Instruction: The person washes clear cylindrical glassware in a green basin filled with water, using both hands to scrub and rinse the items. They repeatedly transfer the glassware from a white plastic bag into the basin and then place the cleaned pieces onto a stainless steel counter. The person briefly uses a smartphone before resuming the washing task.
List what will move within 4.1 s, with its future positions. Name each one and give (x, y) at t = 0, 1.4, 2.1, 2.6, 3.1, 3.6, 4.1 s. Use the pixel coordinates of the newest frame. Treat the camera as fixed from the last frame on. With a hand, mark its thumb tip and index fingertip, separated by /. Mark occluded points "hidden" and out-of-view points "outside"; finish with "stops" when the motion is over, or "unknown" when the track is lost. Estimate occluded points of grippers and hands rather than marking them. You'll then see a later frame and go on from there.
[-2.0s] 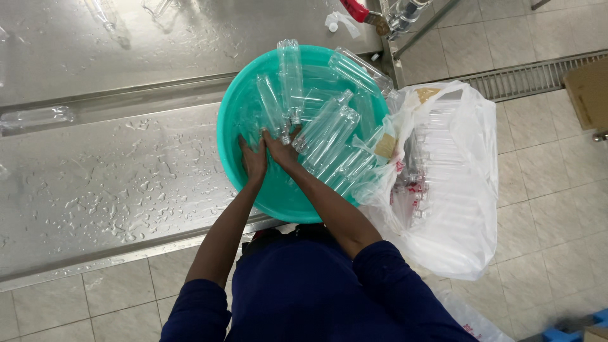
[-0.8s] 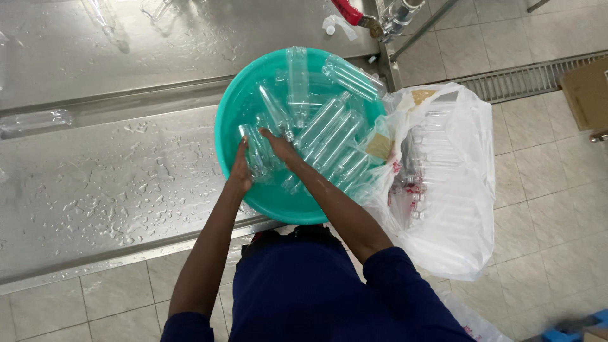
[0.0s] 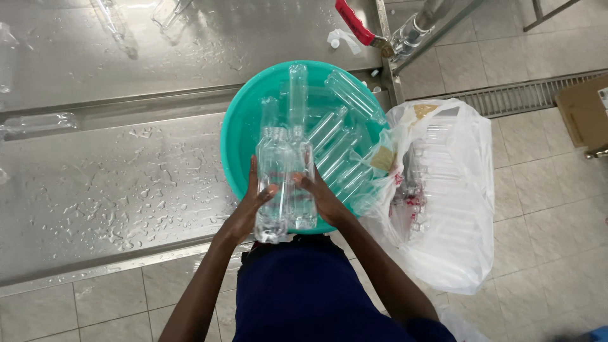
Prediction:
bunch of clear plastic bottles: (285, 182) (297, 185) (313, 194) (330, 175) (312, 196) (318, 212) (277, 229)
left hand: (276, 187)/(254, 158) (291, 157)/(297, 169) (282, 193)/(301, 178) (327, 229)/(300, 154) (298, 175)/(302, 172) (295, 180)/(308, 197) (263, 220)/(265, 202)
right hand: (297, 178)/(307, 159) (305, 156)/(290, 183) (318, 191)/(341, 168) (327, 208)/(365, 145) (331, 167)/(307, 183) (348, 184)/(321, 213) (294, 205)/(285, 210)

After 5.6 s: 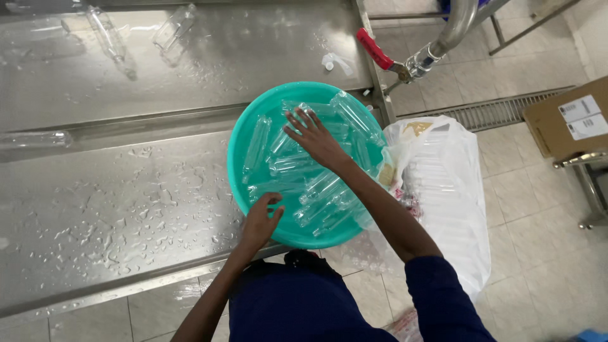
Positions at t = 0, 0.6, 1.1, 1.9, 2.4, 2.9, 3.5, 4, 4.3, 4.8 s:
bunch of clear plastic bottles: hidden hidden (280, 147) (293, 175) (254, 194) (275, 203) (278, 179) (279, 170) (278, 159) (289, 160)
left hand: (283, 207)/(282, 197) (297, 175)/(298, 155) (282, 173)/(265, 151) (300, 221)/(293, 194) (263, 210)/(265, 195) (268, 205)/(278, 207) (302, 174)/(282, 194) (307, 183)/(267, 186) (298, 167)/(256, 169) (303, 153)/(262, 158)
right hand: (310, 146)/(286, 135) (344, 182)/(347, 168) (339, 219)/(346, 189) (353, 200)/(321, 178) (306, 200)/(298, 177) (286, 208)/(284, 163) (286, 179)/(315, 161) (292, 165)/(321, 159) (281, 162)/(310, 149) (286, 151)/(314, 140)

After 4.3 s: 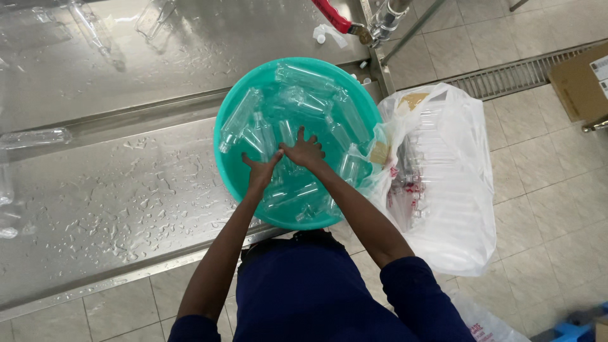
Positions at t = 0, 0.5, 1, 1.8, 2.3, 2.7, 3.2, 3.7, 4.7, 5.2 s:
bunch of clear plastic bottles: (269, 141) (280, 141) (277, 133) (277, 129) (279, 127) (279, 125) (280, 125) (284, 132) (288, 184) (292, 162)
left hand: (287, 147)/(248, 153) (291, 133)/(253, 141) (284, 137)/(247, 159) (293, 130)/(249, 141) (282, 128)/(238, 132) (295, 124)/(240, 128) (296, 130)/(242, 128) (274, 130)/(282, 122) (280, 159)/(265, 171) (285, 154)/(275, 164)
right hand: (271, 144)/(303, 128) (275, 132)/(306, 118) (280, 135)/(301, 114) (281, 128)/(308, 104) (281, 125)/(312, 99) (283, 119)/(311, 101) (285, 123)/(317, 102) (293, 121)/(309, 121) (299, 158)/(288, 178) (308, 144)/(297, 162)

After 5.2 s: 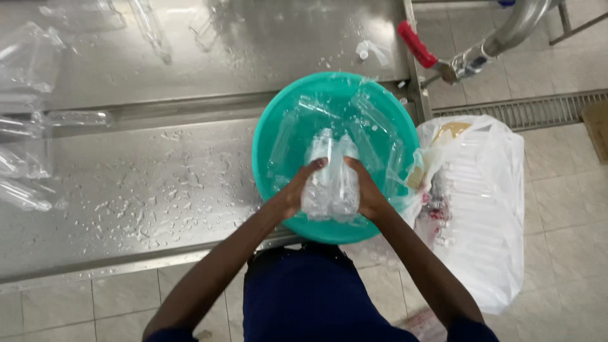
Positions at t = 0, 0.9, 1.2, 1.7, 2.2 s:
bunch of clear plastic bottles: (331, 177) (321, 198) (310, 209) (317, 203) (278, 190)
left hand: (331, 171)/(312, 175) (314, 185)/(291, 193) (300, 197)/(290, 199) (295, 186)/(316, 190) (244, 192)/(250, 187)
right hand: (350, 162)/(334, 177) (340, 177)/(332, 185) (329, 196)/(314, 198) (345, 186)/(327, 193) (301, 184)/(304, 173)

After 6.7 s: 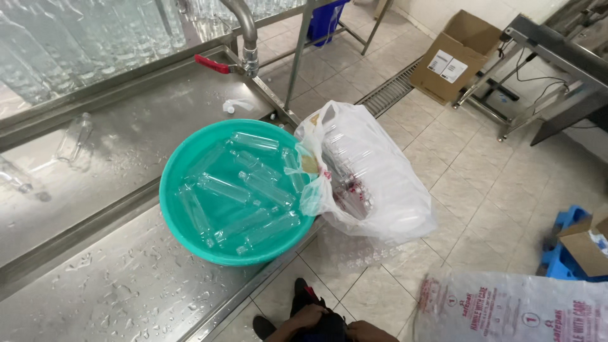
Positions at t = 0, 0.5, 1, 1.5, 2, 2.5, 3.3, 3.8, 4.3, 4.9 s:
black smartphone: hidden hidden outside (377, 288) (379, 284) (377, 271) (383, 258) (379, 255) stops
left hand: (324, 316)/(336, 321) (316, 309)/(327, 310) (352, 303)/(360, 307) (362, 259)/(368, 257) (367, 252)/(366, 251) (368, 242)/(367, 243) (378, 252)/(379, 236) (366, 227)/(366, 232) (364, 226)/(367, 231) (375, 253)/(372, 231)
right hand: outside (330, 326)/(340, 338) (380, 339)/outside (396, 290)/(360, 292) (396, 285)/(363, 287) (394, 273)/(358, 272) (402, 260)/(369, 261) (396, 256)/(364, 259) (391, 251)/(359, 254) (404, 249)/(362, 253)

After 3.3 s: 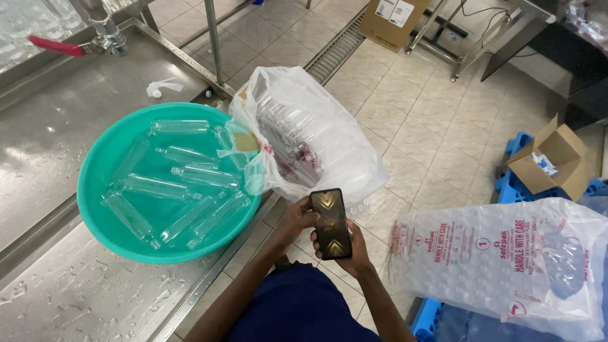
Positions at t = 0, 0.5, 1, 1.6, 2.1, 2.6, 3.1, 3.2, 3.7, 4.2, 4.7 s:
black smartphone: (331, 224) (326, 222) (323, 220) (326, 218) (324, 217) (326, 215) (325, 209) stops
left hand: (325, 220)/(326, 202) (308, 197)/(314, 201) (307, 196)/(314, 200) (321, 222)/(319, 199) (304, 194)/(311, 200) (317, 217)/(318, 195) (315, 205)/(316, 190) (316, 204)/(316, 189) (313, 197)/(314, 187) (300, 188)/(308, 191) (309, 264)/(320, 265)
right hand: (349, 222)/(318, 230) (343, 220)/(312, 229) (338, 216)/(308, 225) (351, 211)/(311, 222) (347, 211)/(310, 224) (353, 206)/(311, 221) (352, 200)/(311, 213) (351, 200)/(312, 212) (350, 198)/(309, 210) (344, 200)/(309, 213) (341, 210)/(306, 212)

